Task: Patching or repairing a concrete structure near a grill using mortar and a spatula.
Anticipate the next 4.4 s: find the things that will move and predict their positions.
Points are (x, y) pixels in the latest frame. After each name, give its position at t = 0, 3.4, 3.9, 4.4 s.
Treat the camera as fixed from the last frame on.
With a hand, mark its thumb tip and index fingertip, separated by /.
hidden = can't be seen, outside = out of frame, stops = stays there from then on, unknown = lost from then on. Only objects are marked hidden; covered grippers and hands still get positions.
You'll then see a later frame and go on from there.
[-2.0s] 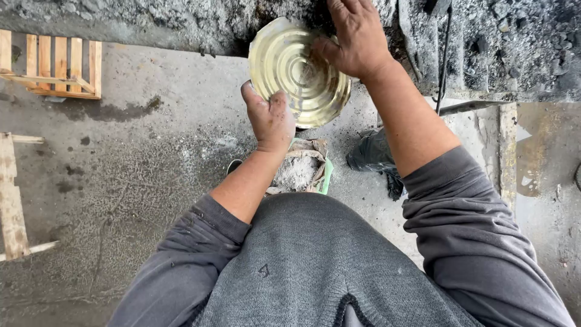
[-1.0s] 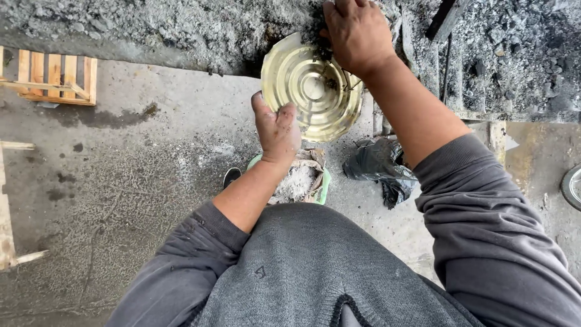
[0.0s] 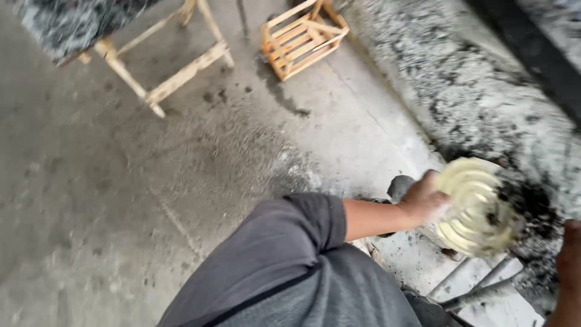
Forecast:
right hand: (558, 227)/(571, 228) outside (270, 312)/(267, 322) (338, 324)/outside

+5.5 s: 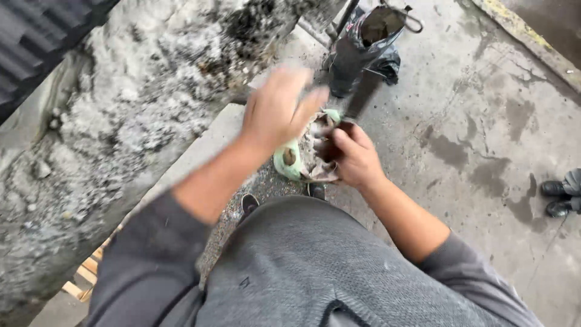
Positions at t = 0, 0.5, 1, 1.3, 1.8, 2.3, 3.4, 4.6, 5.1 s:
round gold metal lid: hidden hidden hidden (274, 79) (226, 130) (242, 128) (226, 105) (232, 106) (232, 107)
wooden-handled metal spatula: (352, 114) (446, 226) (421, 108) (353, 65) (286, 115) (157, 119) (125, 89) (145, 91) (143, 98)
right hand: (336, 135)/(328, 129) (430, 231)/(422, 225) (410, 117)/(397, 109) (352, 78)/(335, 81) (293, 123)/(279, 122) (270, 115)/(272, 90) (253, 82)/(249, 68) stops

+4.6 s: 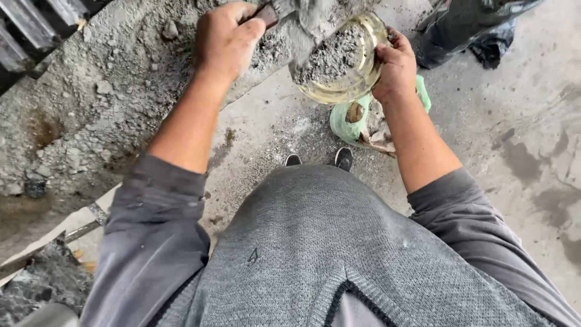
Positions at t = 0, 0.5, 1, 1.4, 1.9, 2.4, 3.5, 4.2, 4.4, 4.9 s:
round gold metal lid: (340, 60) (340, 62) (340, 65) (331, 70) (325, 74) (326, 75) (334, 71) (379, 94) (420, 98) (440, 106)
wooden-handled metal spatula: (277, 11) (271, 18) (278, 8) (240, 101) (267, 65) (225, 37) (288, 64) (313, 77) (319, 78) (311, 97)
left hand: (256, 25)/(255, 16) (252, 36)/(253, 28) (270, 34)/(266, 5) (233, 126)/(227, 107) (254, 96)/(247, 75) (234, 69)/(220, 44) (277, 105)/(272, 74) (302, 104)/(300, 80) (309, 104)/(307, 80) (296, 120)/(291, 104)
right hand: (382, 47)/(386, 27) (379, 45)/(381, 27) (381, 46)/(385, 26) (374, 50)/(377, 30) (368, 50)/(369, 32) (368, 52)/(370, 31) (372, 56)/(374, 37) (420, 93)/(424, 79) (451, 102)/(459, 91) (461, 108)/(472, 91)

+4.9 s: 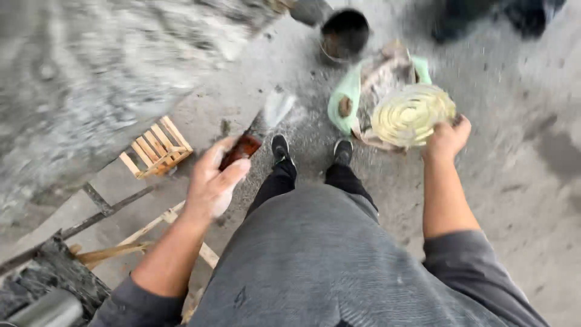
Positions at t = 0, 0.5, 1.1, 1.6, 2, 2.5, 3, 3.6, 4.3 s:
round gold metal lid: (413, 115) (313, 79) (295, 91) (283, 87) (288, 78) (290, 76) (289, 75) (300, 73) (296, 88)
wooden-handled metal spatula: (259, 132) (130, 95) (147, 74) (196, 74) (194, 75) (212, 62) (194, 101) (234, 56) (225, 73)
left hand: (241, 161)/(240, 139) (135, 126)/(121, 98) (153, 102)/(134, 72) (197, 107)/(188, 88) (195, 101)/(185, 84) (217, 92)/(207, 70) (191, 130)/(182, 102) (249, 86)/(241, 66) (230, 85)/(238, 92)
right hand: (434, 118)/(445, 99) (356, 82)/(362, 63) (337, 79)/(338, 58) (325, 73)/(326, 52) (329, 66)/(330, 46) (328, 64)/(329, 44) (330, 63)/(331, 41) (330, 63)/(330, 39) (327, 71)/(326, 48)

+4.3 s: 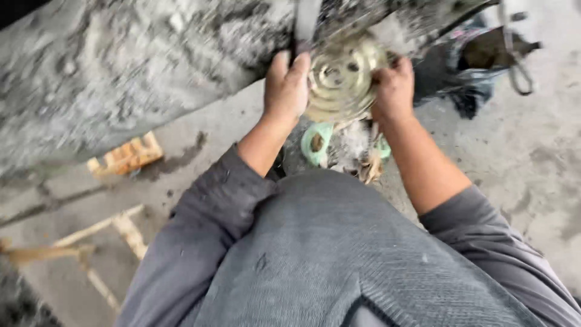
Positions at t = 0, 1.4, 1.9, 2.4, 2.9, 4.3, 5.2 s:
round gold metal lid: (343, 76) (345, 61) (369, 83) (346, 59) (356, 60) (333, 72) (326, 74)
wooden-handled metal spatula: (304, 36) (293, 10) (265, 44) (303, 10) (325, 8) (251, 51) (197, 37)
left hand: (306, 48)/(308, 58) outside/(303, 2) (268, 72)/(261, 59) (296, 26)/(286, 20) (322, 14)/(330, 22) (245, 79)/(239, 72) (212, 70)/(195, 44)
right hand: (377, 65)/(380, 46) (383, 60)/(390, 43) (407, 90)/(416, 75) (387, 65)/(395, 48) (390, 61)/(398, 42) (375, 64)/(379, 46) (365, 63)/(369, 47)

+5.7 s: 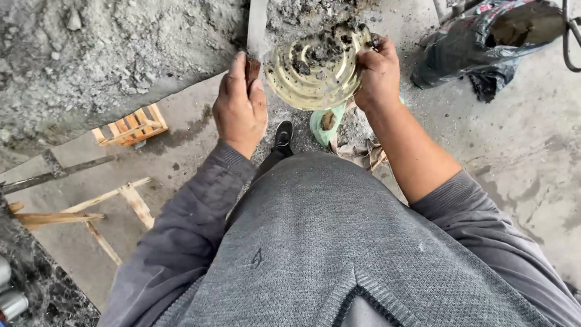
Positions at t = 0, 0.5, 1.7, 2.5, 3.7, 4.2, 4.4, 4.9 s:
round gold metal lid: (318, 67) (326, 66) (335, 64) (343, 65) (341, 65) (349, 60) (361, 51) (364, 66)
wooden-handled metal spatula: (254, 55) (255, 58) (281, 60) (301, 44) (245, 64) (294, 31) (323, 21) (338, 46)
left hand: (258, 78)/(241, 49) (245, 85)/(239, 59) (265, 89)/(263, 54) (295, 61)/(291, 30) (236, 72)/(234, 66) (291, 34)/(288, 32) (318, 30)/(313, 14) (316, 66)/(317, 39)
right hand: (363, 52)/(367, 35) (372, 52)/(377, 34) (379, 52)/(384, 35) (388, 51)/(393, 34) (387, 50)/(392, 28) (399, 47)/(405, 25) (408, 38)/(415, 13) (407, 49)/(413, 32)

